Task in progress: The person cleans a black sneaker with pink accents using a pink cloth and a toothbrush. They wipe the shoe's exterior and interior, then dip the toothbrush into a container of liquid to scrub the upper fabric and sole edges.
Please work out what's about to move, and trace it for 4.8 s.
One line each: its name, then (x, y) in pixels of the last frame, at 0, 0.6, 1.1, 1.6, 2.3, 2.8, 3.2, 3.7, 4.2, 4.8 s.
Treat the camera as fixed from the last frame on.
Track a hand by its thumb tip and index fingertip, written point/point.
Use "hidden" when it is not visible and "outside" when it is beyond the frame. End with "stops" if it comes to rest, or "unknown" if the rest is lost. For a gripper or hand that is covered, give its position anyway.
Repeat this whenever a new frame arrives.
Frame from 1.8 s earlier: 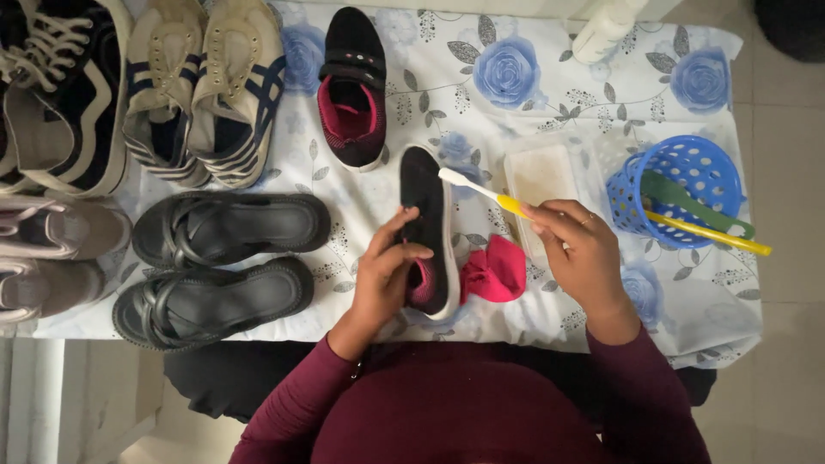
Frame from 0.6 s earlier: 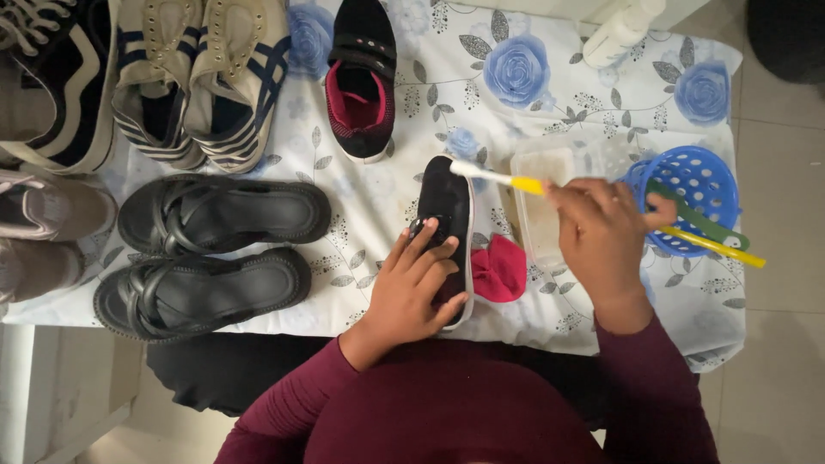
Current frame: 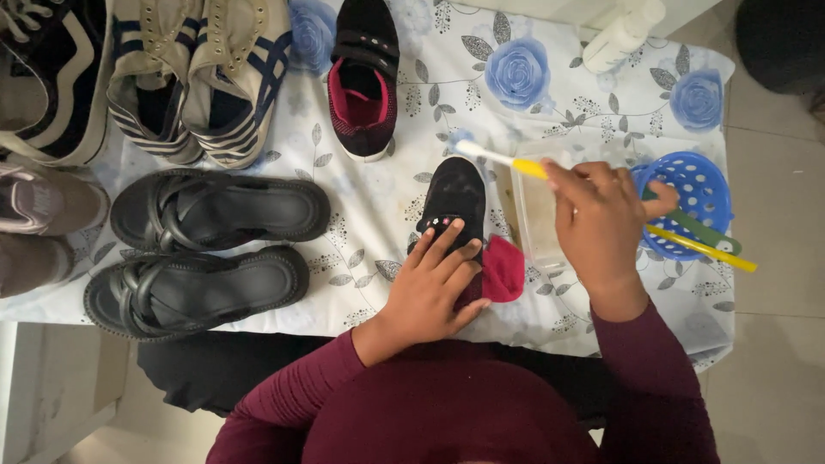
yellow and white toothbrush: (530, 168) (516, 176) (523, 216) (531, 237) (516, 247) (516, 253) (518, 244) (521, 275) (523, 256) (520, 265)
left hand: (495, 303)/(478, 268) (498, 301)/(479, 268) (463, 301)/(447, 268) (452, 301)/(426, 252) (454, 301)/(427, 236) (452, 300)/(433, 237) (449, 301)/(432, 238) (460, 345)/(438, 240) (459, 346)/(436, 237) (462, 332)/(432, 236)
right hand: (567, 178)/(541, 173) (547, 186)/(525, 181) (549, 220)/(536, 213) (557, 237)/(544, 228) (540, 243)/(525, 237) (542, 247)/(524, 242) (545, 239)/(530, 234) (535, 267)/(527, 259) (544, 246)/(536, 245) (538, 250)/(531, 252)

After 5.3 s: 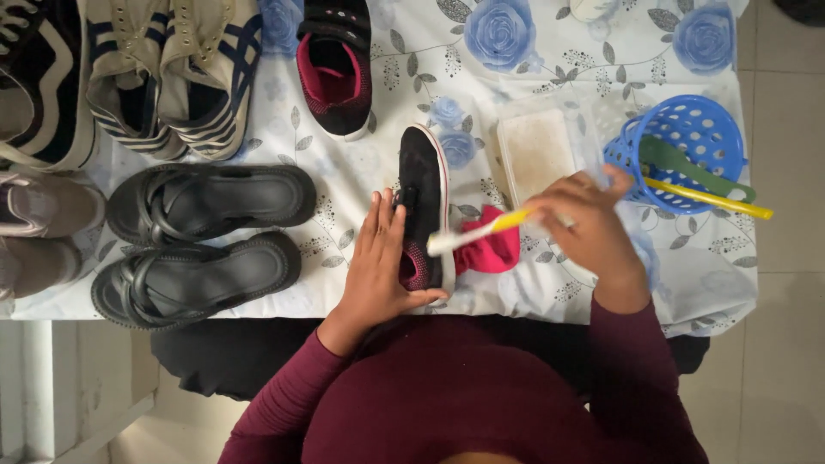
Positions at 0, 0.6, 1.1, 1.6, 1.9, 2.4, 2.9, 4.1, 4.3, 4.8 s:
black sneaker with pink lining: (423, 213) (422, 216) (424, 213) (425, 213) (425, 213) (426, 213) (425, 212) (430, 210) (435, 213) (451, 203)
yellow and white toothbrush: (511, 220) (501, 203) (500, 210) (505, 220) (513, 208) (514, 206) (502, 250) (516, 243) (538, 206) (586, 181)
left hand: (451, 297)/(403, 205) (453, 294)/(379, 205) (454, 295)/(387, 205) (454, 295)/(393, 205) (455, 294)/(390, 206) (455, 293)/(395, 204) (443, 295)/(411, 212) (443, 338)/(448, 231) (459, 312)/(442, 221) (478, 275)/(430, 208)
right hand: (531, 207)/(522, 210) (521, 200)/(520, 199) (519, 199)/(516, 201) (528, 209)/(519, 211) (538, 203)/(525, 198) (538, 203)/(529, 199) (517, 235)/(515, 235) (530, 231)/(534, 228) (566, 191)/(565, 199) (615, 210)/(612, 190)

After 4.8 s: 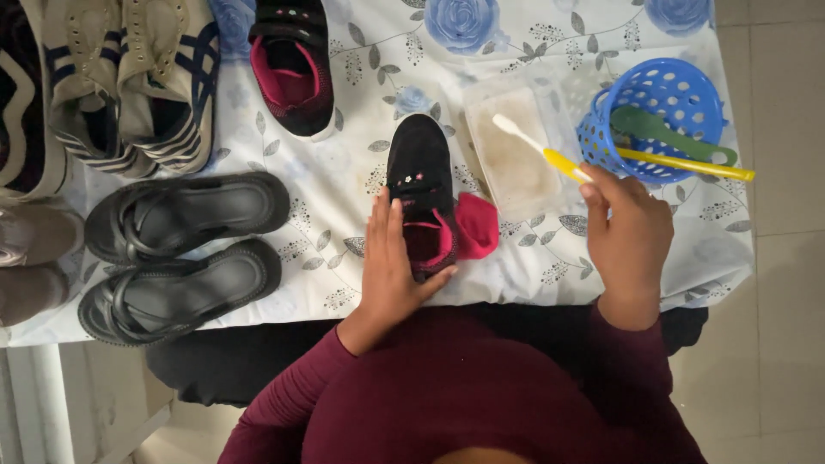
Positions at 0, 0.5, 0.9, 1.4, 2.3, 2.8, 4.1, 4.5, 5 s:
yellow and white toothbrush: (559, 161) (545, 172) (540, 179) (552, 174) (543, 178) (525, 189) (504, 194) (478, 193) (497, 149)
left hand: (456, 266)/(397, 203) (453, 266)/(430, 234) (452, 262)/(439, 247) (446, 259)/(436, 252) (446, 265)/(445, 248) (467, 285)/(463, 232) (464, 279)/(473, 253) (466, 287)/(475, 264) (461, 267)/(461, 225)
right hand: (591, 188)/(586, 168) (573, 194)/(568, 176) (567, 200)/(560, 181) (577, 202)/(565, 180) (563, 214)/(555, 182) (554, 222)/(541, 191) (541, 222)/(519, 198) (517, 212)/(498, 194) (535, 179)/(516, 156)

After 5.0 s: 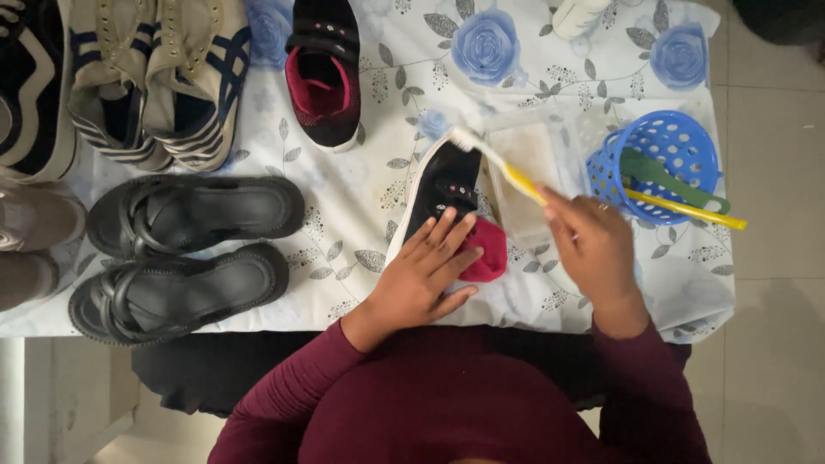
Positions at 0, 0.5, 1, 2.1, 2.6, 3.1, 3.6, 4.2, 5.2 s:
black sneaker with pink lining: (438, 206) (436, 200) (434, 200) (441, 206) (435, 207) (428, 205) (432, 203) (426, 218) (400, 233)
yellow and white toothbrush: (521, 180) (521, 184) (521, 183) (506, 187) (511, 188) (502, 197) (492, 211) (484, 253) (482, 261)
left hand: (479, 290)/(482, 249) (455, 269)/(457, 234) (450, 267)/(452, 234) (426, 251)/(417, 214) (413, 251)/(409, 196) (396, 236)/(398, 186) (460, 270)/(471, 247) (354, 304)/(389, 211) (335, 302)/(395, 209)
right hand: (554, 212)/(538, 189) (547, 214)/(534, 193) (546, 214)/(536, 194) (537, 215)/(523, 193) (542, 220)/(530, 195) (534, 227)/(522, 202) (532, 239)/(516, 216) (531, 258)/(508, 254) (532, 277)/(507, 265)

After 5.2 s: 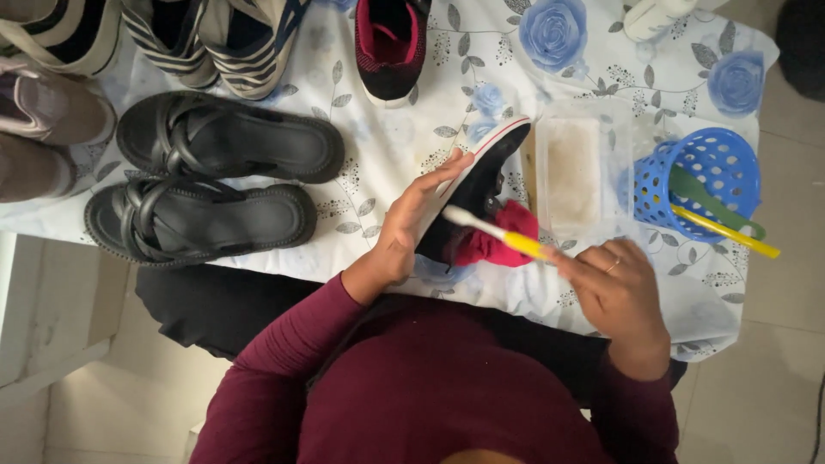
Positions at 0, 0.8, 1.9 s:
yellow and white toothbrush: (522, 244) (514, 255) (516, 270)
left hand: (394, 250)/(462, 170) (410, 226)/(485, 183) (444, 235)/(494, 182)
right hand: (570, 267)/(548, 252) (573, 259)/(540, 255) (573, 279)/(543, 271)

